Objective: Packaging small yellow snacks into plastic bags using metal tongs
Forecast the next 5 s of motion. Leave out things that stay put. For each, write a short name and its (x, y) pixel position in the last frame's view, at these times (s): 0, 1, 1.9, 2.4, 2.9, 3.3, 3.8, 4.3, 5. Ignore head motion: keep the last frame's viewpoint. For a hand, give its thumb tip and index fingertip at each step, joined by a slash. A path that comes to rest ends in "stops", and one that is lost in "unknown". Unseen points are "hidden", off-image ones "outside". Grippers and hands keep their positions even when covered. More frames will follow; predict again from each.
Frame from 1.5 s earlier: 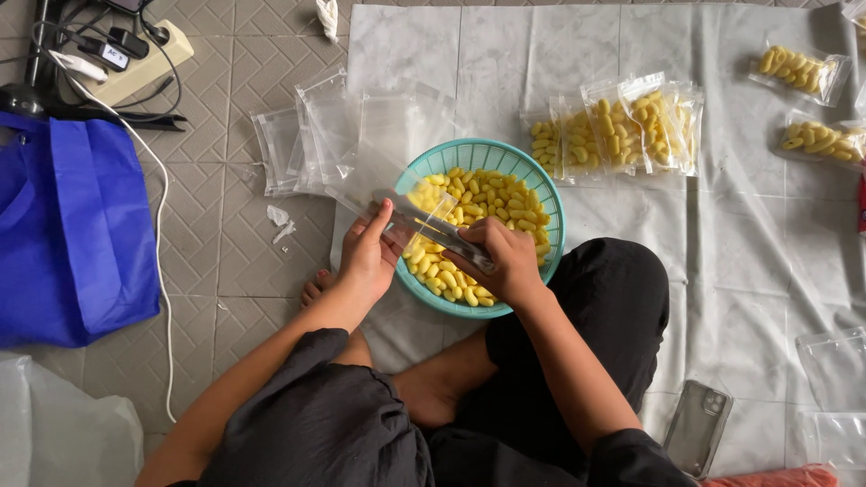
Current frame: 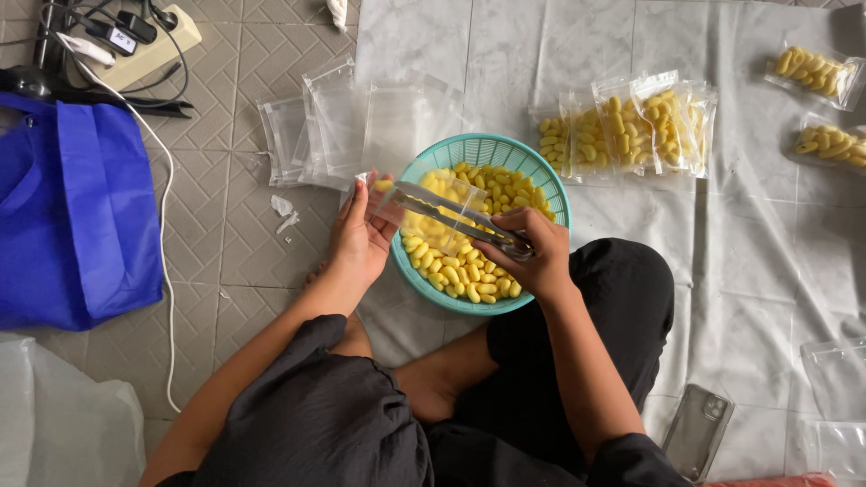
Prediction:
clear plastic bag: (428, 210) (428, 213) (433, 204) (435, 204) (435, 194) (433, 205) (428, 217) (432, 217) (426, 199)
small yellow snack: (383, 184) (381, 185) (388, 176) (392, 170) (389, 165) (387, 177) (377, 184) (385, 186) (369, 182)
left hand: (361, 181)/(374, 174) (368, 181)/(380, 173) (383, 185)/(393, 178) (376, 189)/(380, 180) (374, 185)/(378, 173) (373, 182)/(383, 168) (373, 187)/(382, 180) (386, 190)/(394, 185) (374, 182)/(380, 178)

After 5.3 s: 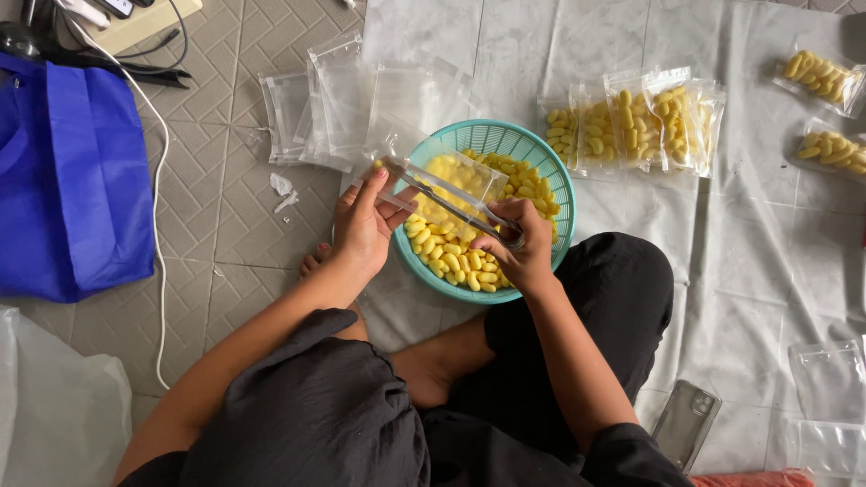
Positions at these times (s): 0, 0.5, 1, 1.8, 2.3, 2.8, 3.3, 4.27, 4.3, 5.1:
metal tongs: (453, 199) (450, 204) (532, 193) (526, 203) (542, 191) (473, 205) (464, 214) (525, 204) (528, 203) (542, 206)
clear plastic bag: (436, 185) (431, 186) (404, 184) (404, 188) (390, 178) (430, 189) (434, 200) (401, 186) (400, 185) (388, 178)
small yellow snack: (377, 164) (372, 175) (368, 186) (367, 183) (360, 184) hidden hidden (368, 194) (368, 194) (356, 191)
small yellow snack: hidden hidden hidden hidden (459, 162) (400, 171) (402, 181) (371, 181) (371, 181) (358, 178)
left hand: (384, 170)/(388, 168) (381, 170)/(390, 163) (362, 176)/(368, 171) (357, 169)/(369, 171) (348, 171)/(362, 173) (378, 171)/(387, 176) (385, 171)/(395, 169) (361, 171)/(368, 172) (360, 171)/(368, 172) (346, 169)/(357, 170)
right hand: (470, 241)/(493, 210) (466, 241)/(489, 213) (536, 215)/(560, 194) (531, 217)/(553, 204) (559, 209)/(582, 199) (482, 228)/(506, 211) (471, 235)/(492, 218) (537, 218)/(553, 204) (538, 217)/(554, 203) (548, 222)/(571, 208)

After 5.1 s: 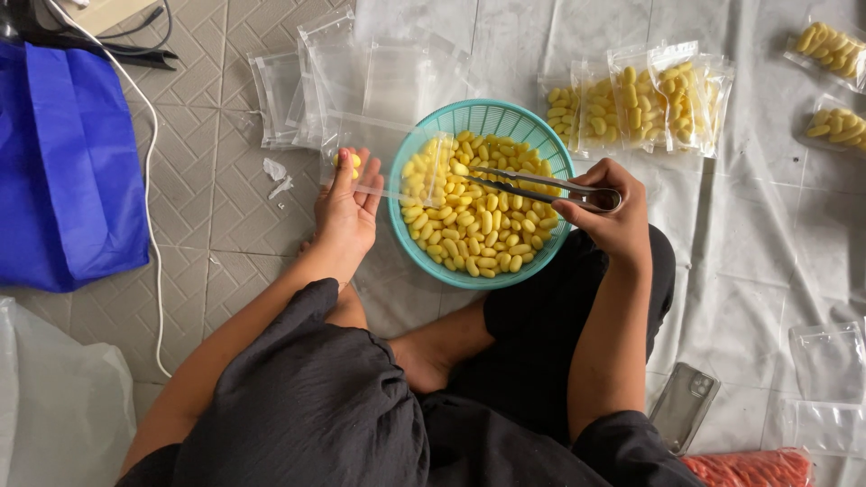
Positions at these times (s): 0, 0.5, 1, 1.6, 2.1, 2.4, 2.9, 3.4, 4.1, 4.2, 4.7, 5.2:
metal tongs: (544, 187) (537, 187) (539, 187) (488, 186) (460, 190) (459, 194) (525, 173) (500, 157) (544, 180) (538, 180) (474, 179) (468, 179)
clear plastic bag: (386, 160) (392, 158) (395, 158) (401, 168) (412, 168) (412, 173) (392, 162) (401, 163) (391, 154) (395, 154) (425, 165) (432, 163)
small yellow snack: (459, 168) (456, 170) (454, 172) (409, 164) (371, 152) hidden hidden hidden hidden hidden hidden hidden
small yellow snack: hidden hidden hidden hidden hidden hidden hidden hidden (463, 156) (458, 159) (395, 145) (396, 134)
left hand: (342, 150)/(353, 151) (354, 149)/(358, 148) (357, 150)/(358, 147) (363, 152)/(371, 157) (373, 152)/(376, 152) (375, 149)/(378, 142) (360, 142)/(363, 139) (367, 140)/(370, 138) (359, 130)/(361, 132) (364, 130)/(364, 132) (389, 139)/(392, 149) (395, 132)/(396, 143)
right hand: (551, 204)/(575, 189) (546, 205)/(567, 187) (548, 203)/(570, 186) (500, 207)/(525, 192) (470, 210)/(492, 195) (468, 215)/(489, 195) (534, 192)/(559, 174) (494, 170)/(518, 159) (550, 197)/(574, 180) (542, 199)/(566, 181) (488, 204)/(514, 187) (479, 209)/(504, 187)

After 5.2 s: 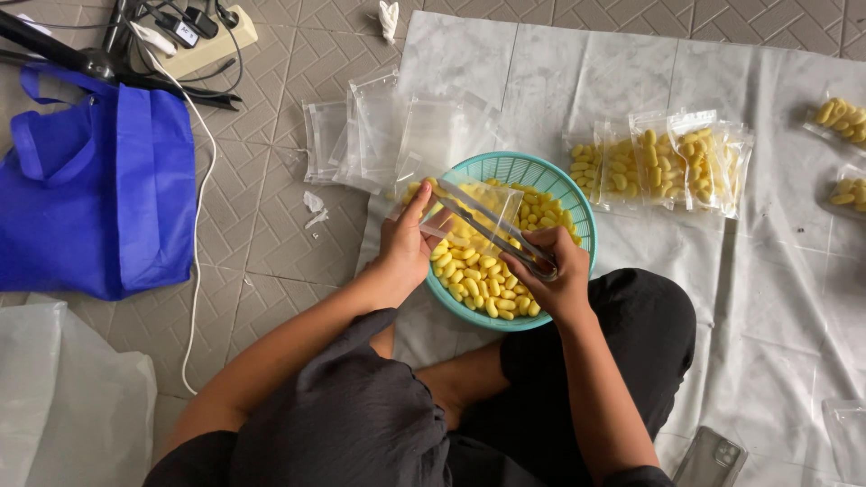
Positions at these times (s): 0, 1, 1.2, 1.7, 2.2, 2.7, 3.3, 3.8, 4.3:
metal tongs: (492, 227) (506, 232) (517, 232) (518, 232) (503, 229) (499, 226) (519, 243) (523, 235) (507, 222)
right hand: (502, 255)/(527, 237) (515, 258)/(537, 233) (528, 258)/(548, 234) (524, 255)/(545, 238) (511, 254)/(531, 240) (508, 255)/(528, 232) (529, 265)/(549, 242) (535, 254)/(556, 230) (514, 248)/(540, 227)

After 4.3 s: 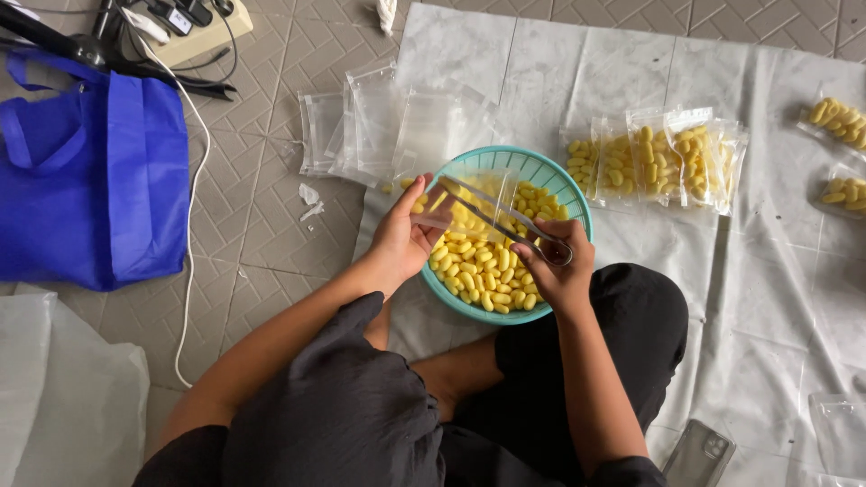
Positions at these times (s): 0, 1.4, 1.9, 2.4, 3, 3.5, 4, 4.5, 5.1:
metal tongs: (503, 219) (487, 224) (491, 225) (495, 221) (516, 218) (526, 223) (521, 224) (558, 235) (561, 222)
clear plastic bag: (457, 203) (465, 218) (455, 212) (463, 208) (473, 212) (480, 217) (483, 219) (486, 227) (482, 217)
left hand: (423, 178)/(431, 177) (429, 187)/(432, 195) (420, 183)/(423, 193) (393, 166)/(424, 179) (417, 185)/(419, 176) (434, 201)/(443, 194) (448, 198)/(447, 201) (452, 204)/(451, 209) (446, 198)/(446, 205)
right hand: (510, 245)/(536, 225) (501, 271)/(518, 228) (505, 262)/(525, 228) (511, 255)/(532, 227) (542, 244)/(557, 216) (561, 245)/(574, 217) (541, 246)/(556, 217) (603, 241)/(595, 221) (608, 234)/(603, 217)

